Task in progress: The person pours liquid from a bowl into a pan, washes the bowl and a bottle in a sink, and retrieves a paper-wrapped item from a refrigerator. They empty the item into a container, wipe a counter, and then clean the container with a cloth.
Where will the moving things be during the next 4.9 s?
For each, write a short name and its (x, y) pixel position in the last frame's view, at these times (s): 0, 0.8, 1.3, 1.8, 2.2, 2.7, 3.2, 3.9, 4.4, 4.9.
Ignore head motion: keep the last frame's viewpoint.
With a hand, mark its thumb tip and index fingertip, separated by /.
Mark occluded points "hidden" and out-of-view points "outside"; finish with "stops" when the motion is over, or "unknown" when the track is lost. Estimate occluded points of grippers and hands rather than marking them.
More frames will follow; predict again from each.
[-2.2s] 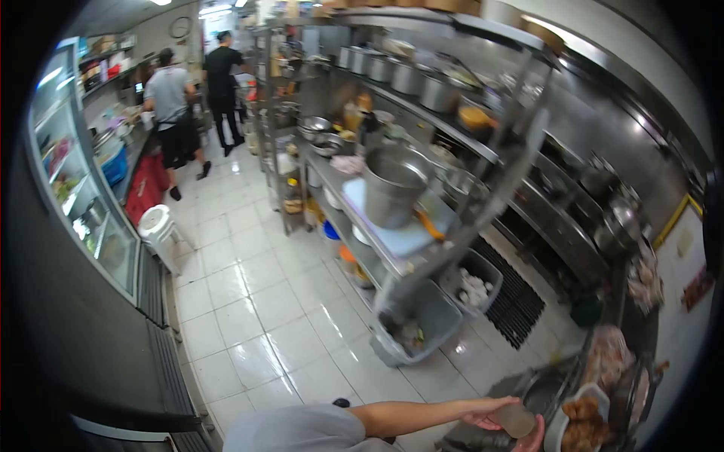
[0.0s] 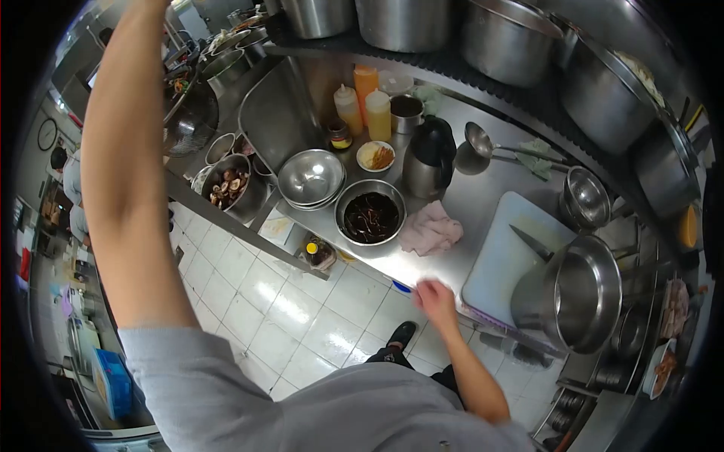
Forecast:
small steel bowl: (370, 212) (436, 298) (551, 415) (621, 407) (646, 365) (665, 283) (665, 198) (636, 115) (620, 93) (611, 81)
deep steel pot without handles: (569, 295) (569, 295) (579, 301) (610, 364) (636, 315) (647, 258) (635, 166) (594, 16) outside (520, 5)
left hand: outside (401, 281)/(408, 260) (558, 317)/(552, 309) (605, 369)/(603, 359) (634, 322)/(629, 311) (649, 275)/(641, 267) (640, 178)/(632, 172) (589, 18)/(586, 18) outside (520, 7)/(512, 8)
right hand: (410, 269)/(409, 272) (453, 309)/(459, 315) (542, 429)/(543, 432) (608, 424)/(607, 427) (636, 384)/(637, 386) (661, 300)/(662, 302) (667, 214)/(668, 214) (643, 129)/(644, 130) (630, 106)/(629, 108) (620, 93)/(621, 96)

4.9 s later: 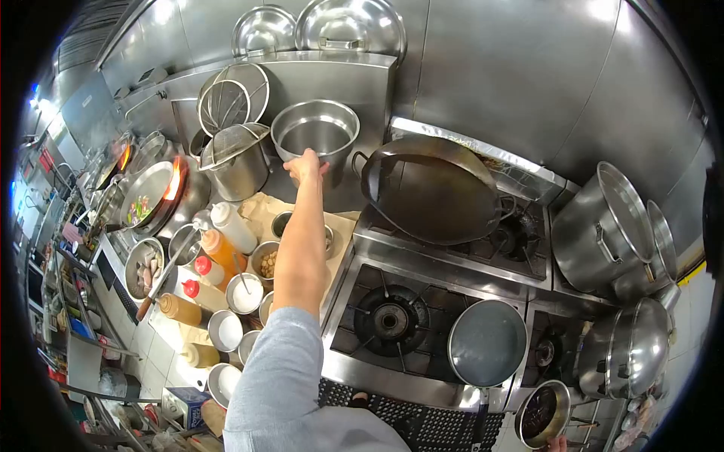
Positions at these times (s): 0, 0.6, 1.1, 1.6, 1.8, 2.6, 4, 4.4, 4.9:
small steel bowl: (543, 414) (539, 371) (525, 338) (520, 340) (519, 343) (494, 332) (497, 342) (522, 339) (502, 340)
deep steel pot without handles: (316, 138) (311, 165) stops
left hand: (308, 153)/(290, 165) (290, 166)/(289, 171) (340, 296)/(343, 270) outside outside outside outside stops
right hand: (551, 438)/(553, 432) (551, 397)/(551, 394) (540, 356)/(542, 358) (538, 350)/(542, 352) (537, 352)/(540, 350) (516, 336)/(519, 333) (523, 337)/(527, 332) (547, 346)/(547, 343) (526, 343)/(530, 345)

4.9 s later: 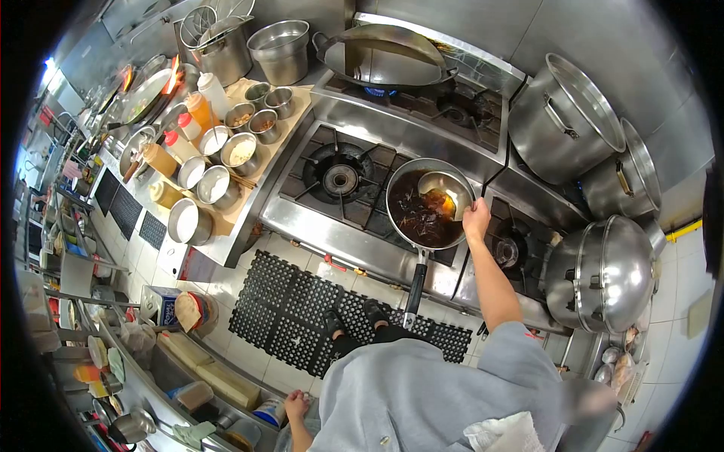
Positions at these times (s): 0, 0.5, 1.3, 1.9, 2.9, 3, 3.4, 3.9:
small steel bowl: (443, 197) (437, 200) (455, 177) (441, 200) (438, 188) (436, 189) (439, 189) (461, 195)
left hand: (300, 391)/(301, 390) (298, 391)/(298, 390) (297, 387)/(297, 386) (302, 390)/(302, 389) (306, 393)/(306, 392) (307, 394)/(308, 392) (321, 401)/(320, 399) (336, 414)/(334, 412)
right hand: (471, 207)/(476, 209) (461, 210)/(457, 209) (476, 195)/(478, 190) (461, 204)/(464, 202) (461, 199)/(467, 199) (456, 203)/(462, 202) (460, 198)/(460, 198) (486, 191)/(486, 184)

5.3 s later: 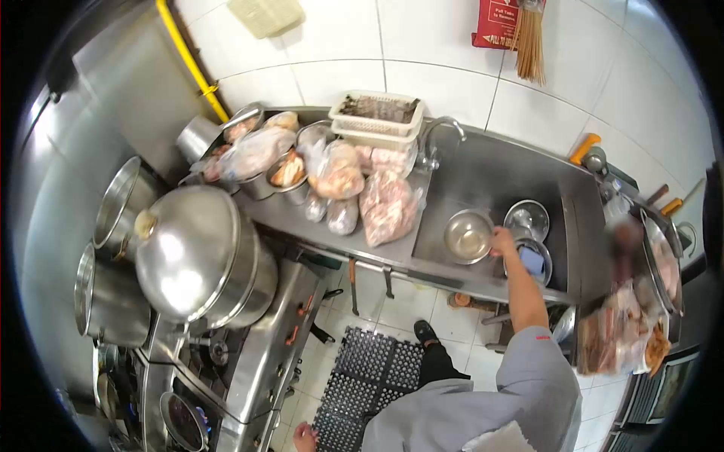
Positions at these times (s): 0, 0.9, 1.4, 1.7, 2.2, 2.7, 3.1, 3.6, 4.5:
small steel bowl: (468, 236) (466, 223) (461, 238) (454, 216) (469, 234) (489, 219) (327, 398) outside hidden
left hand: (311, 426)/(310, 423) (458, 194)/(458, 192) (463, 179)/(463, 177) (469, 172)/(468, 170) (434, 172)/(431, 170) (407, 289)/(406, 278) outside unknown
right hand: (490, 234)/(492, 228) (477, 191)/(474, 191) (478, 230)/(476, 227) (465, 211)/(462, 206) (491, 232)/(492, 228) (463, 238)/(457, 232) (316, 413)/(305, 406) outside outside

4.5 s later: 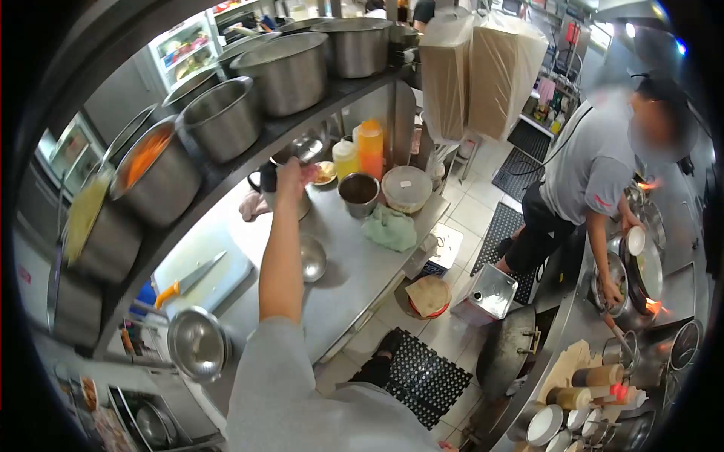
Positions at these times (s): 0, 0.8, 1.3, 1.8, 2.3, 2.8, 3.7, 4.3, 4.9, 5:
small steel bowl: (303, 147) (312, 129) stops
long-handled steel ladle: (309, 271) (309, 271) (309, 271) (309, 271) (309, 271) (309, 271) (309, 271) (286, 300) hidden hidden
left hand: (294, 158)/(305, 162) (319, 127)/(317, 128) (415, 333)/(413, 328) (363, 412)/(359, 419) (349, 427)/(351, 426) (357, 435)/(356, 433) (350, 439)/(349, 437) (267, 389)/(262, 379) outside outside
right hand: (441, 440)/(441, 437) (434, 380)/(437, 386) (448, 410)/(446, 409) (414, 418)/(408, 414) (399, 416)/(392, 414) (405, 424)/(401, 422) (404, 421)/(399, 422) (378, 437)/(377, 433) outside unknown

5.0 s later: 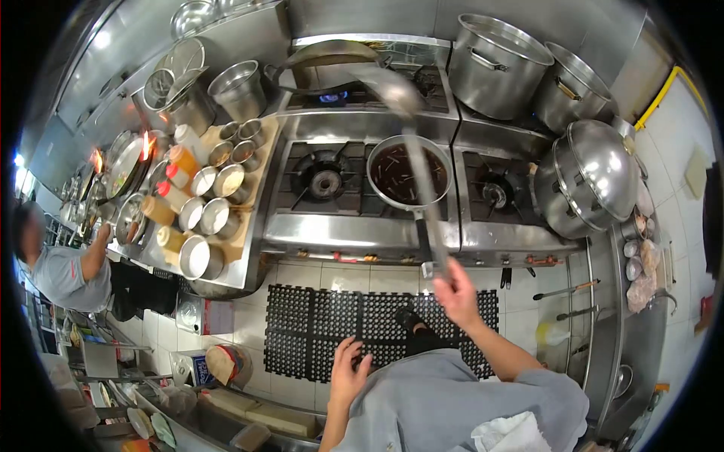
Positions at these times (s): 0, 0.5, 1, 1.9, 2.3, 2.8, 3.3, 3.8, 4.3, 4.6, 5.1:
long-handled steel ladle: (415, 158) (501, 193) hidden hidden hidden (501, 207) (501, 207) (501, 207) hidden hidden hidden
squeeze bottle of olive-yellow liquid: (171, 238) (171, 238) (171, 238) (171, 238) (155, 241) (323, 326) (559, 351) (635, 338) (632, 343) (627, 347) (623, 346)
blue sponge cloth: hidden hidden hidden hidden hidden hidden (646, 384) (629, 384) (620, 391) hidden hidden
left hand: (367, 359)/(357, 346) (372, 386)/(360, 385) (381, 429)/(378, 431) (276, 423)/(273, 422) (273, 420)/(270, 421) (305, 356)/(317, 349) (564, 335)/(562, 347) (648, 329)/(641, 343) (643, 336)/(638, 346) (639, 342)/(631, 350) (635, 342)/(628, 349)
right hand: (436, 284)/(442, 260) (500, 234)/(509, 224) (467, 209)/(467, 198) (170, 251)/(166, 225) (147, 246)/(147, 220) (323, 349)/(313, 311) (569, 371)/(583, 349) (610, 394)/(616, 388) (603, 394)/(604, 391) (599, 391)/(595, 394) (601, 396)/(605, 391)

